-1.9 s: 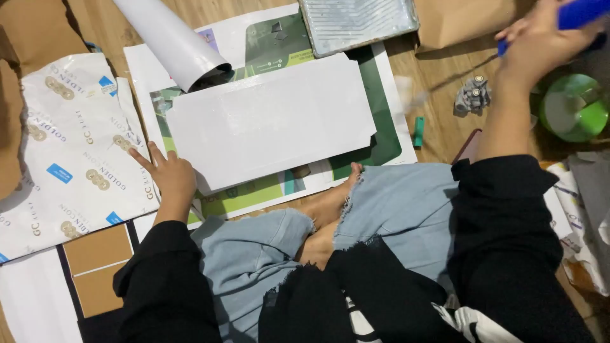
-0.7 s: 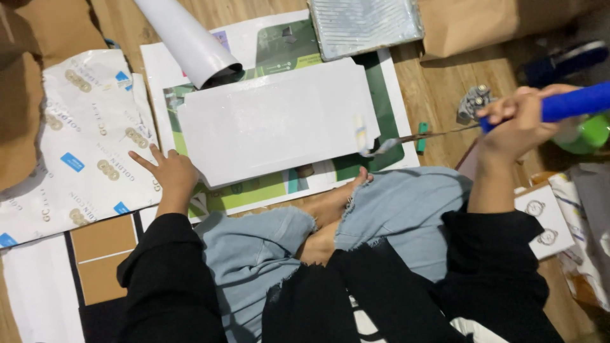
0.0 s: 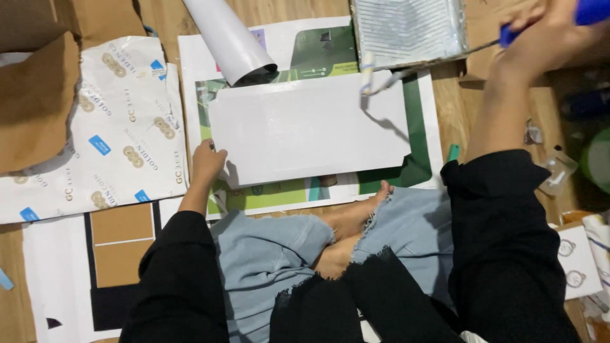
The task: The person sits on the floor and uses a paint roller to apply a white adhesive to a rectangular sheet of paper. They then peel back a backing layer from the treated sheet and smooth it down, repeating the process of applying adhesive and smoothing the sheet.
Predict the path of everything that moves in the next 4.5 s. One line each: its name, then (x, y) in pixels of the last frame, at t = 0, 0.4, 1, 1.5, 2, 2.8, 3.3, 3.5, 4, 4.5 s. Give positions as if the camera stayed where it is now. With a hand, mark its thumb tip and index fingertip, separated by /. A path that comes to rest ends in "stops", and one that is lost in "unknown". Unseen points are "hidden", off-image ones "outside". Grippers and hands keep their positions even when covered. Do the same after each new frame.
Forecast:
paint roller with blue handle: (503, 40) (524, 101) (504, 69) (472, 90) (471, 88) (461, 79) (455, 78) (459, 76) (449, 89) (449, 89)
glossy white paper sheet with notched corners: (309, 128) (312, 126) (316, 127) (323, 127) (282, 115) (128, 63) (135, 68) stops
curled white sheet with black underside: (232, 40) (232, 40) (232, 40) (232, 40) (232, 40) (232, 40) (232, 40) (233, 31) (212, 25) outside
left hand: (221, 151)/(209, 140) (218, 145)/(215, 140) (235, 126)/(223, 120) (231, 144)/(243, 121) (178, 94)/(196, 71) (168, 163)/(165, 165) (155, 106)/(126, 111) (250, 68)/(247, 74) (219, 52)/(214, 62) outside
right hand: outside/(571, 1) (545, 84)/(548, 94) (550, 92)/(543, 94) (501, 109)/(476, 119) (500, 106)/(474, 119) (488, 104)/(461, 117) (483, 103)/(454, 112) (482, 102)/(454, 111) (457, 107)/(442, 118) (436, 111)/(430, 112)

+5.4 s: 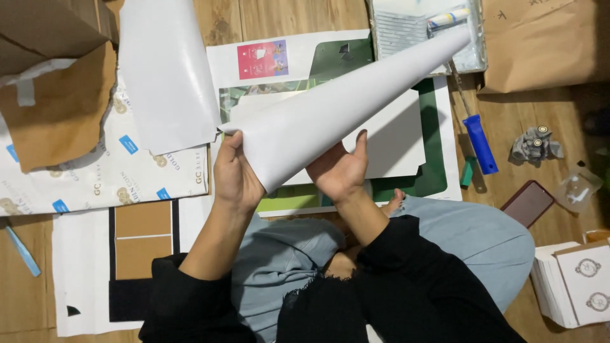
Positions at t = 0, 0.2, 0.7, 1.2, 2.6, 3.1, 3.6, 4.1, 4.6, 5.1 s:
curled white sheet with black underside: (329, 112) (314, 105) (304, 121) (310, 123) (250, 50) stops
stack of white notched paper sheets: (367, 138) (367, 138) (367, 138) (367, 138) (367, 138) (367, 138) (367, 138) (367, 138) (367, 138) (337, 132)
left hand: (242, 137)/(245, 117) (226, 134)/(229, 111) (200, 134)/(224, 141) (258, 152)/(254, 149) (214, 94)/(189, 78) (233, 136)/(195, 105) (274, 141)/(276, 123) (277, 113)/(274, 104) (266, 109)/(256, 93) (248, 156)/(234, 162)
right hand: (365, 130)/(331, 121) (364, 132)/(344, 124) (342, 150)/(353, 130) (358, 136)/(366, 105) (388, 104)/(385, 95) (455, 134)/(449, 117) (418, 139)/(420, 130) (406, 123)/(408, 116) (409, 122)/(411, 115) (411, 134)/(424, 126)

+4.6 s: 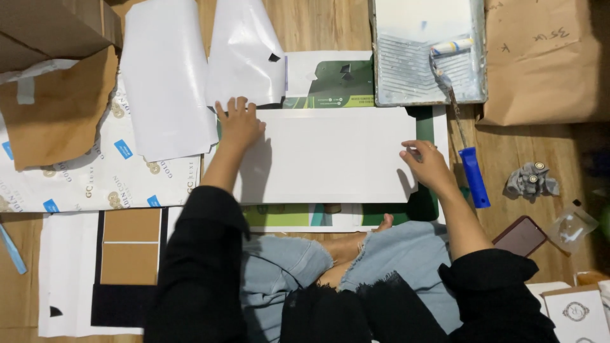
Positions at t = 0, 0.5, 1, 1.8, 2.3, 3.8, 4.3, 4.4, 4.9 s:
stack of white notched paper sheets: (318, 155) (319, 159) (318, 159) (321, 162) (321, 162) (322, 169) (325, 164) (324, 168) (321, 168)
left hand: (261, 124)/(252, 107) (238, 171)/(224, 174) (242, 162)/(223, 168) (232, 155)/(227, 177) (234, 155)/(226, 176) (276, 216)/(279, 168) (272, 200)/(263, 160) stops
right hand: (402, 153)/(405, 144) (404, 164)/(419, 155) (394, 164)/(418, 161) (413, 150)/(419, 166) (412, 146)/(420, 164) (386, 168)/(399, 152) stops

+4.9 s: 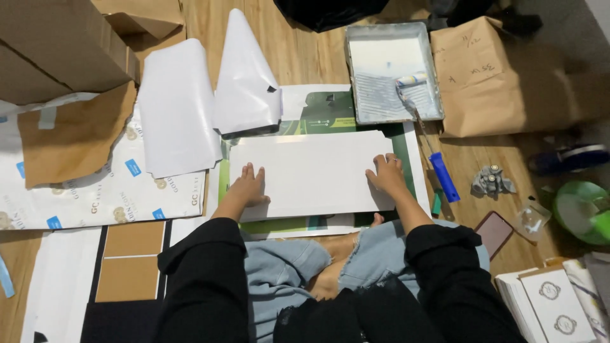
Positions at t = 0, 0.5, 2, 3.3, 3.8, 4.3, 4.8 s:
paint roller with blue handle: (428, 141) (428, 141) (433, 135) (389, 101) (383, 109) (376, 112) (383, 118)
left hand: (270, 199)/(262, 170) (268, 198)/(261, 169) (237, 198)/(245, 174) (259, 200)/(243, 173) (257, 197)/(244, 173) stops
right hand: (368, 172)/(376, 162) (368, 172)/(376, 163) (481, 167)/(456, 167) (392, 122)/(392, 120) (387, 130)/(387, 127) (377, 138)/(375, 130) (385, 142)/(384, 132)

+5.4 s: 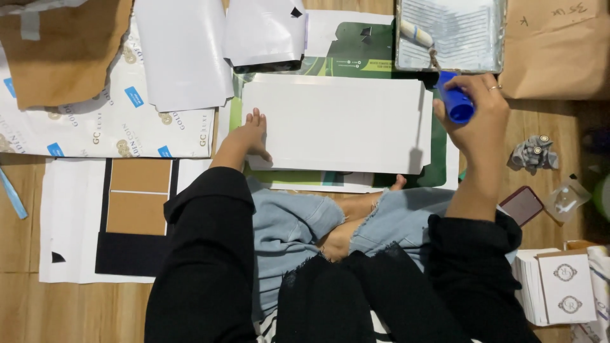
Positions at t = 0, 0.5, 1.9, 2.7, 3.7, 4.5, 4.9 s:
paint roller with blue handle: (442, 73) (436, 76) (439, 109) (365, 89) (414, 52) (394, 115) (358, 119)
left hand: (272, 159)/(263, 117) (272, 126)/(276, 110) (235, 140)/(246, 129) (247, 172)/(248, 133) (256, 170)/(247, 135) (244, 138)/(241, 130) (204, 99)/(183, 80)
right hand: (434, 107)/(444, 91) (420, 100)/(431, 90) (483, 65)/(495, 74) (400, 45)/(411, 55) (450, 10)/(461, 9) (413, 74)/(428, 72) (382, 74)/(394, 78)

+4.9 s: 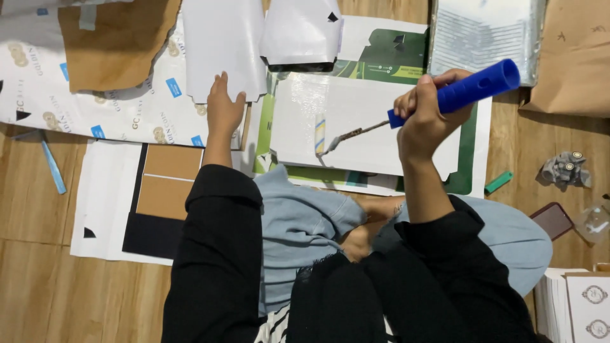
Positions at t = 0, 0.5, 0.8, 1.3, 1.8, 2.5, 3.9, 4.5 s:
paint roller with blue handle: (398, 117) (401, 121) (387, 134) (364, 114) (358, 91) (369, 78) (554, 178) (582, 177)
left hand: (242, 93)/(223, 75) (259, 116)/(261, 118) (227, 157)/(254, 168) (196, 139)/(221, 136) (205, 39)/(221, 27) (257, 90)/(260, 100) (256, 99)/(241, 97) (253, 100)/(237, 97)
right hand: (426, 75)/(438, 79) (431, 83)/(443, 87) (418, 99)/(433, 102) (389, 77)/(402, 80) (388, 51)/(399, 61) (405, 44)/(414, 52) (606, 156)/outside outside

